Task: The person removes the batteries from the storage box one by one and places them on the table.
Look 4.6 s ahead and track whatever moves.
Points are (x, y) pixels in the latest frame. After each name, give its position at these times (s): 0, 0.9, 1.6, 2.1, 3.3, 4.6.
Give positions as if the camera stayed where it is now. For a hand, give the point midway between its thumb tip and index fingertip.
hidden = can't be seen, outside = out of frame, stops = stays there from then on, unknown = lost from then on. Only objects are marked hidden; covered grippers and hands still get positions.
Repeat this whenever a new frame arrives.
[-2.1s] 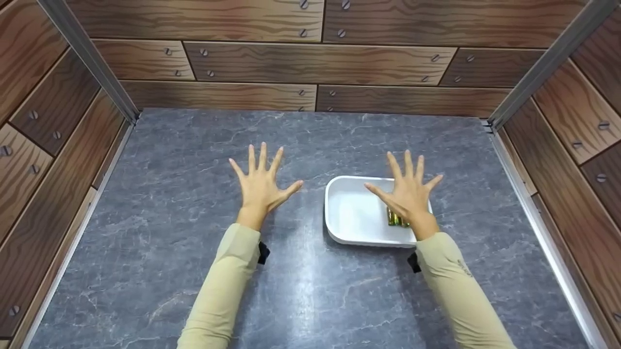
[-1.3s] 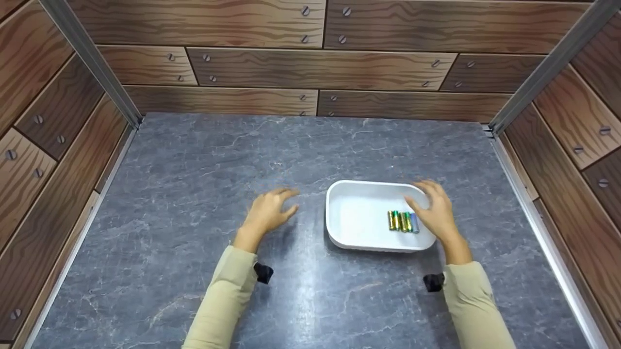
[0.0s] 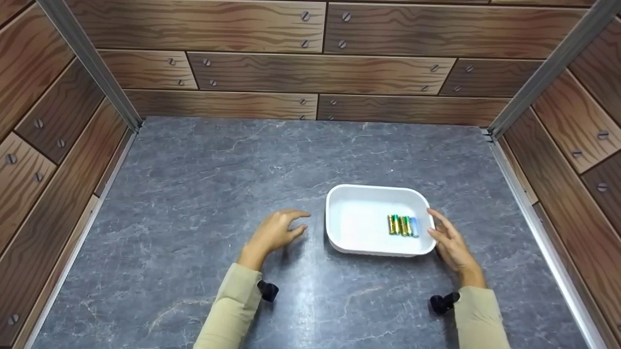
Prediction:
white plastic storage box: (380, 220) (367, 215) stops
gold and black battery: (390, 225) (390, 225) (390, 225) (390, 225) (376, 214) (368, 210)
left hand: (318, 224) (350, 221) (375, 224) (380, 223) (384, 224) (381, 219)
right hand: (432, 223) (419, 218) stops

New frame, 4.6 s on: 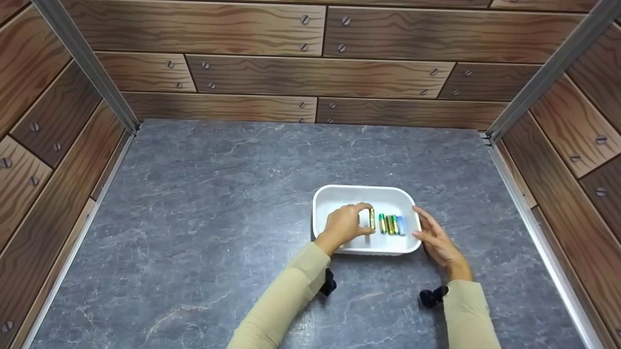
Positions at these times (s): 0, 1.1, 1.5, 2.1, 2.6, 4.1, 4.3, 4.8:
gold and black battery: (372, 218) (343, 214) (326, 213) (308, 213) (301, 217) (294, 225) stops
left hand: (380, 223) (353, 219) (337, 217) (320, 218) (313, 221) (305, 229) (305, 229) (309, 221)

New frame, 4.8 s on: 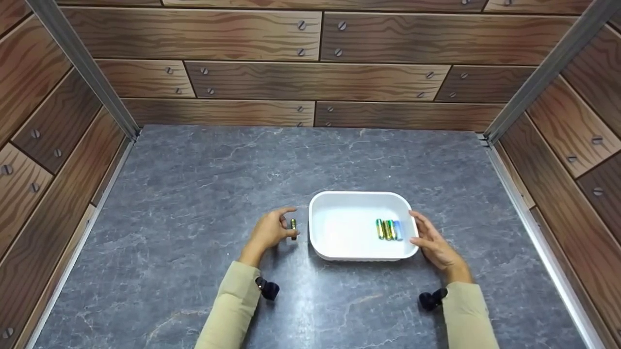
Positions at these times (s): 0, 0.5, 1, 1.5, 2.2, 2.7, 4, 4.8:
left hand: (308, 224) (324, 218) (347, 224) (362, 232) (377, 236) (386, 233) stops

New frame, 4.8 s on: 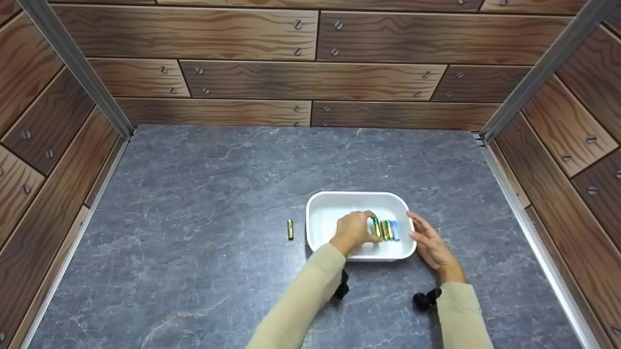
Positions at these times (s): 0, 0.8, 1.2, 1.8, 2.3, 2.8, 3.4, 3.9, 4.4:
green and gold battery: (376, 228) (374, 224) (367, 224) (351, 221) (339, 221) (325, 221) (308, 222) (294, 225) (285, 228)
left hand: (385, 233) (382, 230) (376, 229) (362, 227) (349, 226) (336, 225) (319, 227) (307, 230) (298, 233)

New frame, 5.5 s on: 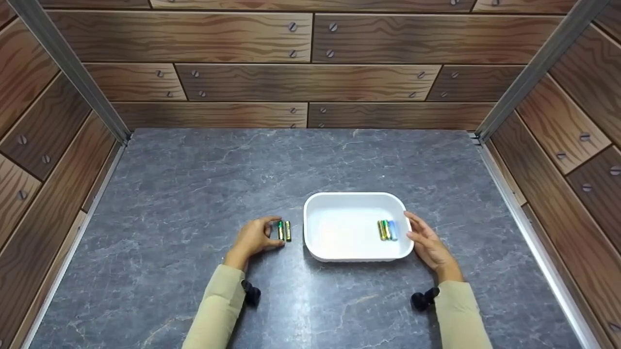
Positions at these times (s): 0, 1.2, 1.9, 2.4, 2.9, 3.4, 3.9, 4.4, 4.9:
left hand: (294, 234) (313, 223) (342, 228) (362, 235) (375, 238) (382, 235) stops

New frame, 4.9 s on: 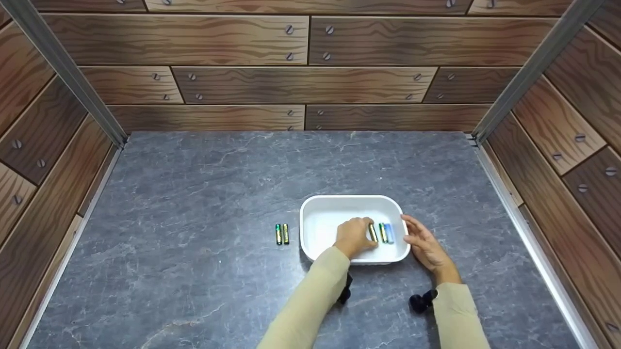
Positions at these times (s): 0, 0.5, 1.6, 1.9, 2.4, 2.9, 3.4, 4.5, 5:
gold and black battery: (373, 233) (372, 232) (372, 229) (370, 230) (362, 229) (354, 232) (343, 230) (312, 225) (302, 226)
left hand: (381, 237) (381, 238) (382, 234) (379, 235) (373, 234) (366, 236) (355, 234) (325, 228) (315, 229)

